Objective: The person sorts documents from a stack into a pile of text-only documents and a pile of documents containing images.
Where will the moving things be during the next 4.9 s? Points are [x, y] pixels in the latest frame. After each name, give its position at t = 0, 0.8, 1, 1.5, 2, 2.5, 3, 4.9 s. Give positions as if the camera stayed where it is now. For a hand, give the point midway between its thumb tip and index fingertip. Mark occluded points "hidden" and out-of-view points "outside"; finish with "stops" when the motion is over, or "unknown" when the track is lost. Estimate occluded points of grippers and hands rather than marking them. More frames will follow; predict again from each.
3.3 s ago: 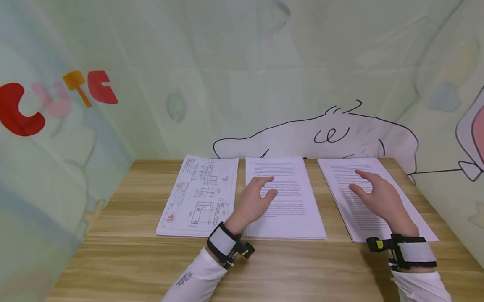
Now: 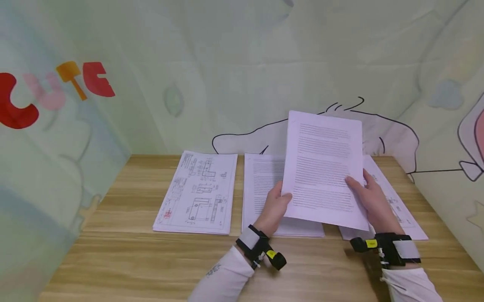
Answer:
text-only printed sheet: [324, 169] [282, 175] [277, 179] [279, 189] stops
left hand: [297, 185] [260, 188] [257, 196] [257, 202] [254, 207] [270, 190] [308, 190] [347, 228]
right hand: [357, 172] [314, 179] [309, 185] [309, 190] [315, 196] [344, 184] [373, 187] unknown

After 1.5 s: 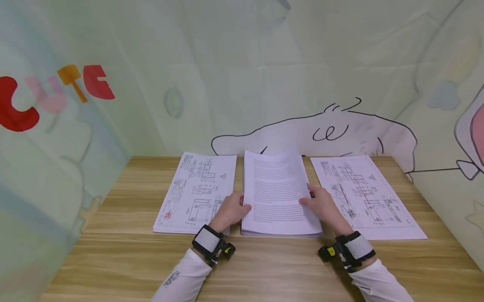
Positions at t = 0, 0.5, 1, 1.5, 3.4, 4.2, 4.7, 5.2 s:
technical drawing sheet with red lines: [362, 194] [362, 194] [362, 194] [362, 194] [374, 192] [363, 168] [320, 159] [268, 151]
left hand: [256, 203] [254, 207] [269, 190] [307, 190] [346, 228] [318, 178] [277, 169] [237, 169]
right hand: [308, 191] [314, 196] [343, 184] [371, 186] unknown

